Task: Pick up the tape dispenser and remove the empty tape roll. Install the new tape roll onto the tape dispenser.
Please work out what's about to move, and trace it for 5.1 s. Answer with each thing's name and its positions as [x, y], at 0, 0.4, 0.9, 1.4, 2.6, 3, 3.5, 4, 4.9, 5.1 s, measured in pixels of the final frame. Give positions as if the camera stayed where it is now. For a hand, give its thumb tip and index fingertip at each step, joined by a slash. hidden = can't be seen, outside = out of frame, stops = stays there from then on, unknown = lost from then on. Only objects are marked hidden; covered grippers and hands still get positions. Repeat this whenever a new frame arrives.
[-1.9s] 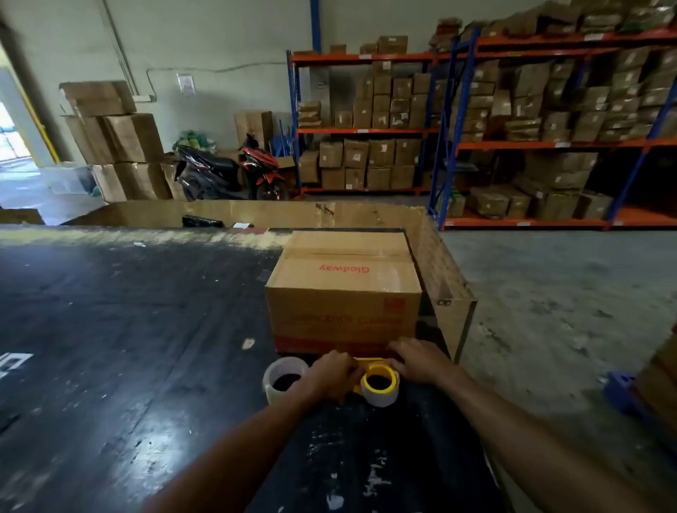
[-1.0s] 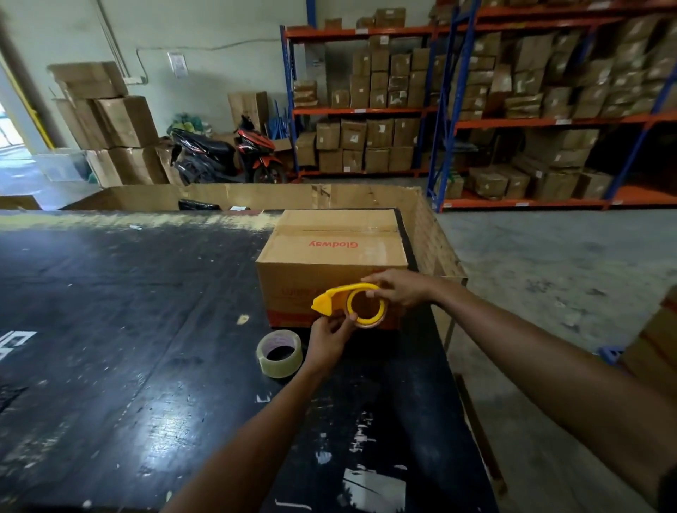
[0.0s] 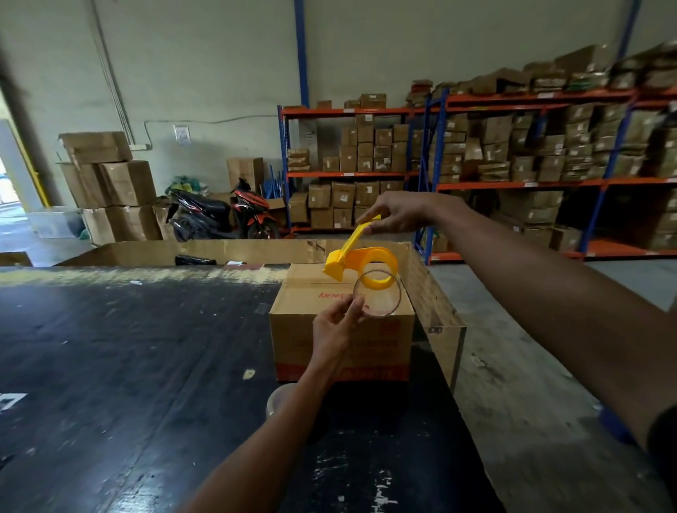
yellow tape dispenser: [361, 261] [370, 256] [365, 263] [350, 268] [343, 269] [348, 266] [333, 254] [344, 249] stops
empty white tape core: [377, 293] [387, 375] [383, 405] stops
full roll of clear tape: [284, 403] [284, 403] [284, 403] [295, 403] [357, 279] [363, 279] [348, 265] [359, 259] [364, 260] [364, 263]
left hand: [360, 301]/[361, 297] [377, 372]/[373, 383] [371, 398]/[357, 412] [322, 386]/[298, 377] [368, 303]/[333, 258] [374, 296]/[338, 260] [362, 287]/[324, 248] [374, 277]/[330, 240] [342, 282]/[349, 265] [333, 270]/[348, 269]
right hand: [361, 230]/[356, 225] [376, 220]/[368, 214] [373, 223]/[361, 217] [355, 231]/[346, 228] [351, 232]/[349, 228] [365, 223]/[359, 223] [356, 232]/[348, 222] [354, 251]/[354, 238] [356, 247]/[361, 232] [355, 254]/[359, 235]

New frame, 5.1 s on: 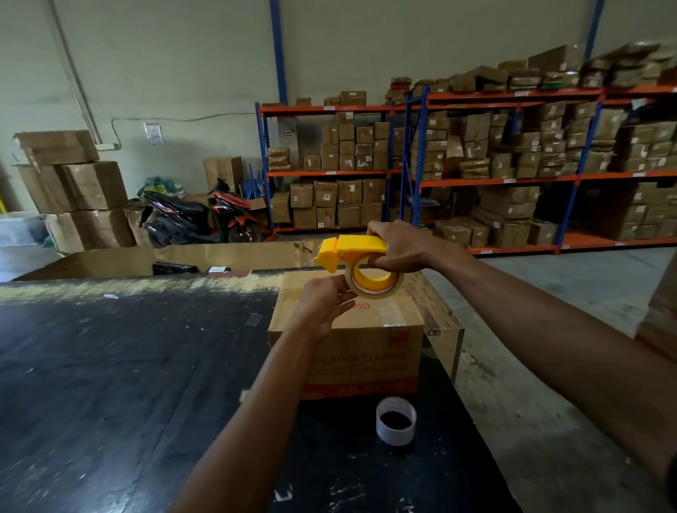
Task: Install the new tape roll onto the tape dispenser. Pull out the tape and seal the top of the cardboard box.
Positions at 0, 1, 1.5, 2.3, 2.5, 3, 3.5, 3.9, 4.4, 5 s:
yellow tape dispenser: [355, 258] [364, 261] [367, 268] [383, 276] [389, 276] [385, 292] [388, 294] [381, 298] [384, 295] [385, 305]
full roll of clear tape: [373, 274] [382, 278] [383, 285] [402, 294] [406, 298] [401, 320] [403, 316] [398, 317] [399, 313] [401, 322]
left hand: [341, 283]/[358, 282] [354, 274]/[362, 286] [349, 268]/[360, 278] [342, 261]/[346, 270] [348, 258]/[353, 264] [372, 268]/[375, 274] [380, 275]/[379, 280] [369, 273]/[369, 277] [382, 271]/[379, 277] [380, 271]/[378, 277]
right hand: [365, 264]/[368, 243] [374, 268]/[379, 249] [371, 275]/[360, 241] [374, 281]/[366, 248] [382, 279]/[375, 248] [376, 292]/[386, 276] [382, 290]/[399, 295] [373, 292]/[392, 291] [378, 288]/[392, 283] [374, 297]/[392, 290]

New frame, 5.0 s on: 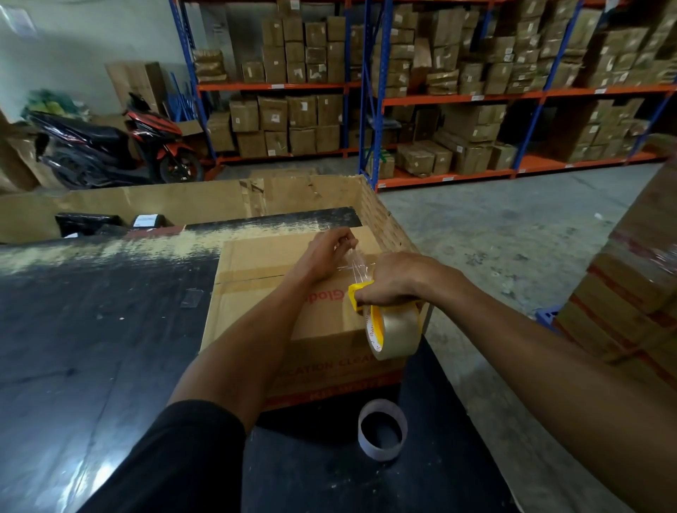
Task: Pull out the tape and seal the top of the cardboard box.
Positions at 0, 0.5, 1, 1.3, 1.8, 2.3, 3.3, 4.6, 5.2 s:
yellow tape dispenser: [369, 305] [372, 309] [372, 310] [371, 310] [380, 327] [382, 341] [399, 357] [269, 446] [271, 443]
full roll of clear tape: [394, 330] [397, 335] [396, 335] [397, 333] [403, 353] [406, 372] [416, 382] [288, 457] [292, 456]
left hand: [354, 240]/[353, 248] [356, 247]/[356, 253] [346, 245]/[349, 242] [358, 262]/[365, 259] [361, 275]/[362, 256] [370, 288]/[362, 261] [384, 299]/[374, 265] [268, 291]/[262, 270] [272, 292]/[258, 270]
right hand: [354, 294]/[379, 282] [361, 299]/[382, 288] [357, 302]/[376, 294] [357, 300]/[374, 293] [364, 316]/[391, 305] [362, 330]/[390, 319] [390, 349]/[403, 351] [272, 436]/[263, 421] [280, 421]/[271, 408]

